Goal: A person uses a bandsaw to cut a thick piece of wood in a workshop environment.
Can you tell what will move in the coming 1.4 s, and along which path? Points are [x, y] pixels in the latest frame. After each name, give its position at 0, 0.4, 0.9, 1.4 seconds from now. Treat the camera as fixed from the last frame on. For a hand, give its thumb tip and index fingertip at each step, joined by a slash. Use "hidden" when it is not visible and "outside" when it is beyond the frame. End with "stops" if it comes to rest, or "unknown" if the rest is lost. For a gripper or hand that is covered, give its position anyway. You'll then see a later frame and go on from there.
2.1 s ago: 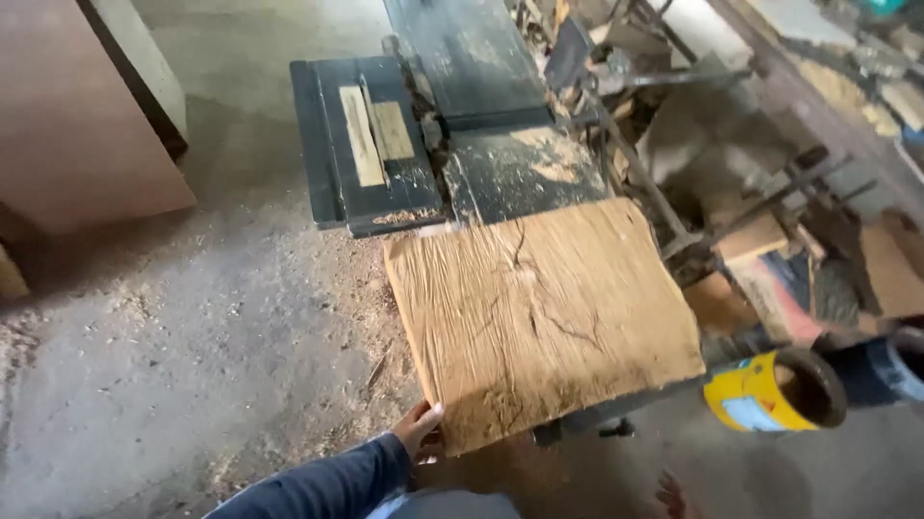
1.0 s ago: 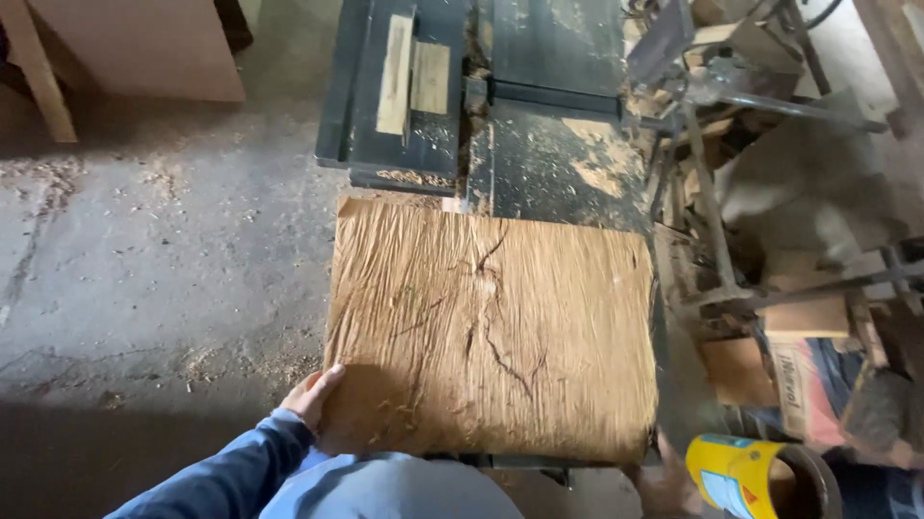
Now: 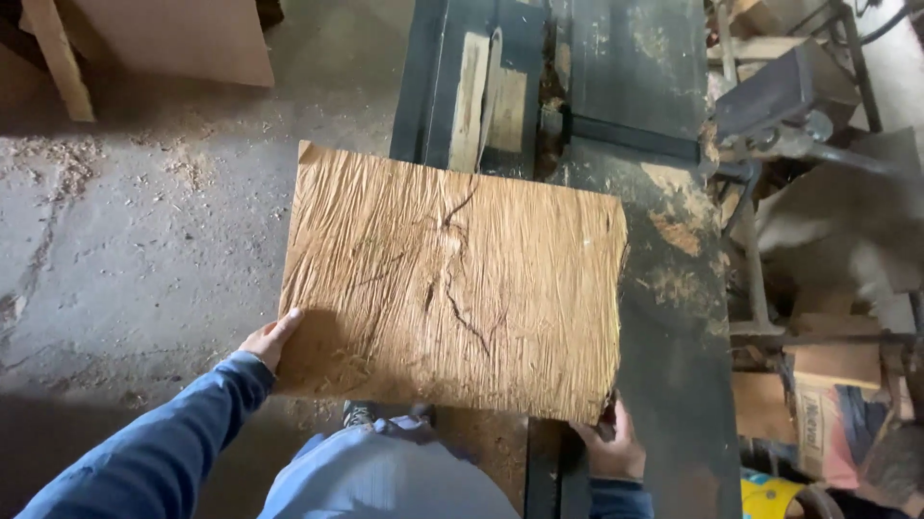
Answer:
thick rough wooden slab: [450, 285] [464, 279] [458, 272] [456, 263]
left hand: [297, 306]/[303, 326] [310, 294]/[303, 321] [304, 283]/[300, 309] [303, 275]/[307, 302]
right hand: [574, 417]/[617, 392] [585, 408]/[623, 377] [580, 405]/[616, 372] [586, 394]/[614, 367]

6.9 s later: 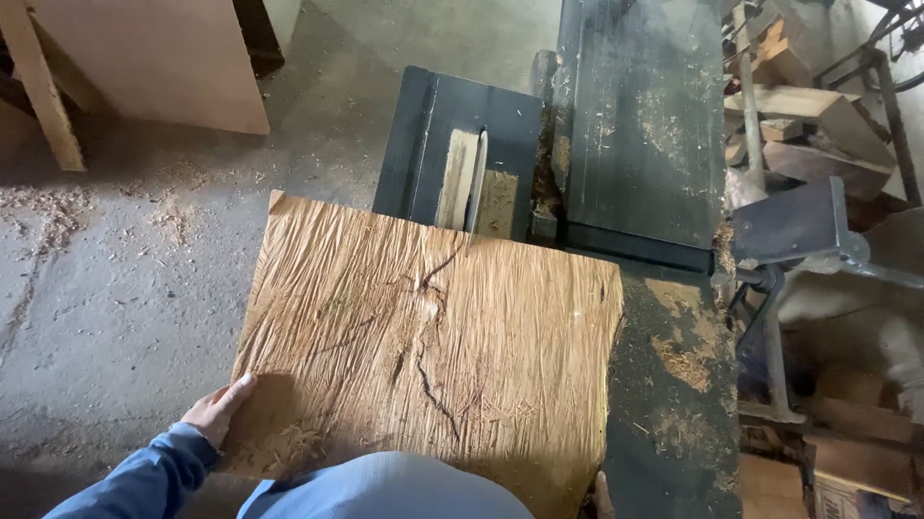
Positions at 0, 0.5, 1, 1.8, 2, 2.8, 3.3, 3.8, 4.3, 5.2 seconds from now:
thick rough wooden slab: [429, 353] [427, 346] [419, 336] [433, 354] [429, 354] [413, 380] [413, 376] [417, 366] [417, 354] [418, 336]
left hand: [249, 375]/[256, 391] [249, 365]/[254, 381] [250, 356]/[254, 374] [289, 392]/[253, 360] [365, 503]/[363, 419] [365, 487]/[364, 427] [366, 482]/[367, 420] [366, 473]/[369, 409] [368, 458]/[373, 400] [375, 439]/[374, 380]

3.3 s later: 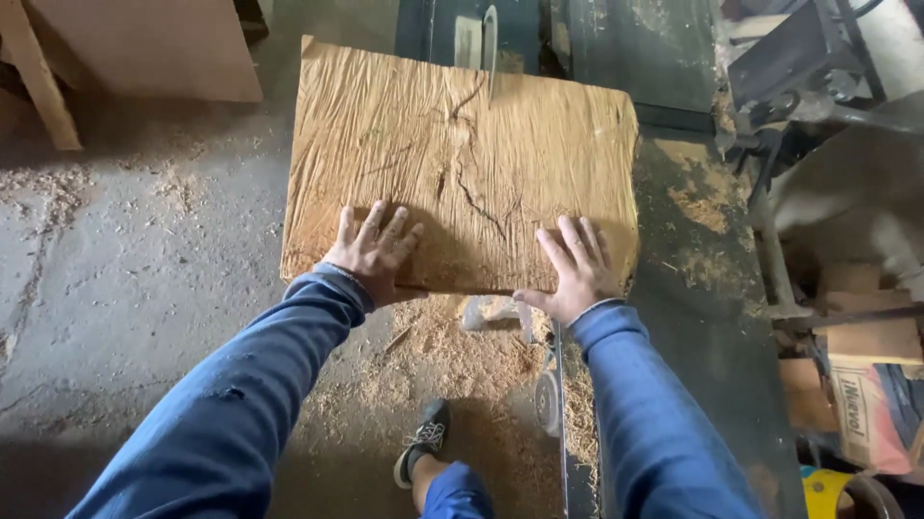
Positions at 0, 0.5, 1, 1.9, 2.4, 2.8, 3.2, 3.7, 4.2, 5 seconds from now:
thick rough wooden slab: [462, 176] [463, 168] [462, 158] [461, 142] [459, 134] [458, 126] [457, 122] [457, 118] [456, 113] [454, 108]
left hand: [426, 296]/[421, 229] [424, 290]/[422, 222] [424, 277]/[424, 213] [429, 258]/[423, 195] [424, 249]/[422, 186] [426, 241]/[421, 180] [426, 236]/[422, 174] [425, 227]/[422, 166] [427, 221]/[422, 161] [427, 212]/[422, 154]
right hand: [513, 297]/[539, 231] [515, 288]/[539, 225] [516, 278]/[540, 216] [512, 260]/[536, 197] [511, 251]/[537, 189] [511, 244]/[537, 181] [512, 239]/[537, 177] [511, 229]/[536, 169] [509, 225]/[536, 165] [510, 216]/[534, 155]

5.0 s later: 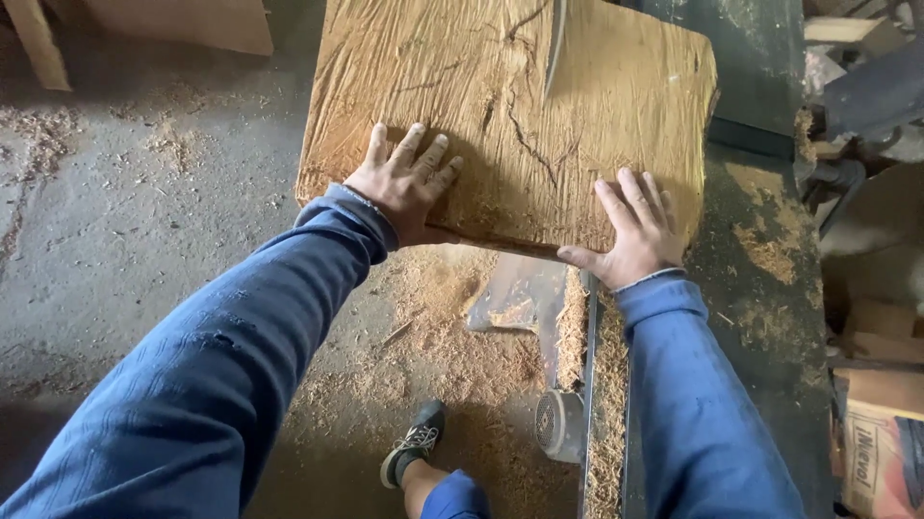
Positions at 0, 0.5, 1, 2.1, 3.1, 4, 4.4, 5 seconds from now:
thick rough wooden slab: [505, 112] [504, 104] [506, 92] [505, 77] [505, 58] [497, 48] [495, 45] [497, 38]
left hand: [455, 237]/[457, 164] [452, 233]/[458, 156] [444, 212]/[456, 148] [453, 202]/[461, 131] [451, 176]/[460, 109] [452, 156]/[469, 90] [427, 128]/[467, 83] [456, 145]/[468, 79]
right hand: [558, 258]/[598, 183] [557, 246]/[597, 175] [558, 237]/[597, 168] [559, 216]/[596, 148] [560, 195]/[599, 126] [561, 178]/[596, 112] [562, 171]/[596, 106] [562, 164]/[595, 99]

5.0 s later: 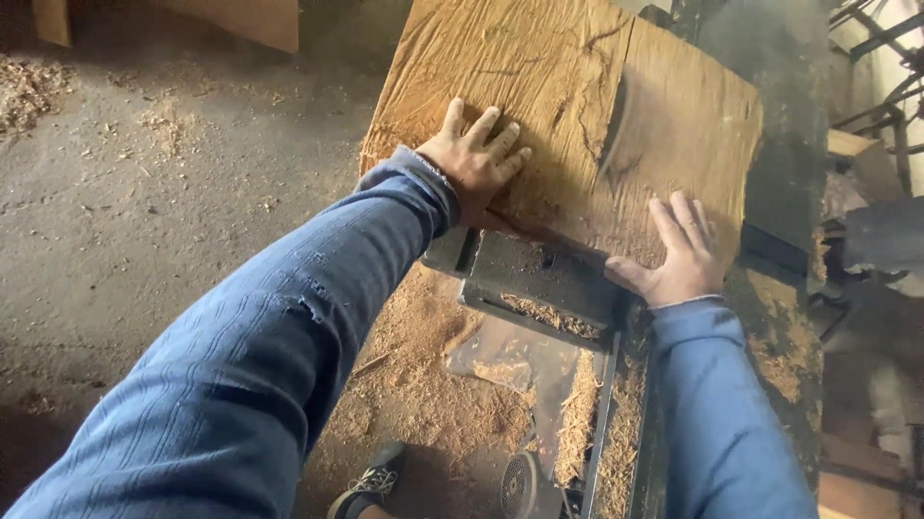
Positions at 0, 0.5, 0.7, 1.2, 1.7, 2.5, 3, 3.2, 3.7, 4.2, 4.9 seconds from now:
thick rough wooden slab: [567, 123] [583, 108] [585, 107] [574, 102] [567, 104] [563, 91] [561, 90] [561, 86] [553, 84] [530, 64] [529, 5]
left hand: [502, 221]/[527, 155] [499, 222]/[534, 155] [500, 228]/[529, 156] [503, 227]/[528, 153] [500, 224]/[531, 146] [510, 198]/[532, 142] [502, 203]/[528, 135] [504, 196]/[530, 132] [499, 156]/[535, 122] [514, 150]/[541, 113] [508, 144]/[526, 106]
right hand: [610, 262]/[654, 202] [615, 266]/[653, 212] [615, 267]/[648, 215] [617, 267]/[649, 214] [617, 262]/[650, 208] [620, 256]/[653, 199] [623, 245]/[653, 188] [623, 243]/[653, 187] [627, 232]/[653, 181] [635, 226]/[657, 173] [473, 178]/[509, 121]

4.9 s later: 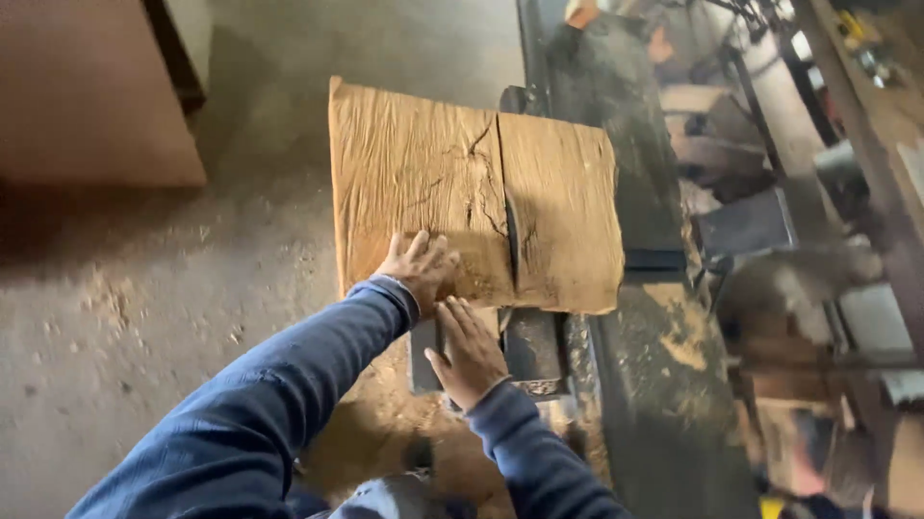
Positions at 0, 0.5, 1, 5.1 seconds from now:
thick rough wooden slab: [423, 199] [409, 187] [397, 216] [697, 239]
left hand: [443, 301]/[446, 266] [366, 243]/[322, 191] [350, 280]/[316, 252] unknown
right hand: [430, 349]/[441, 304] [410, 329]/[429, 282] [398, 357]/[412, 318] [357, 55]/[361, 66]

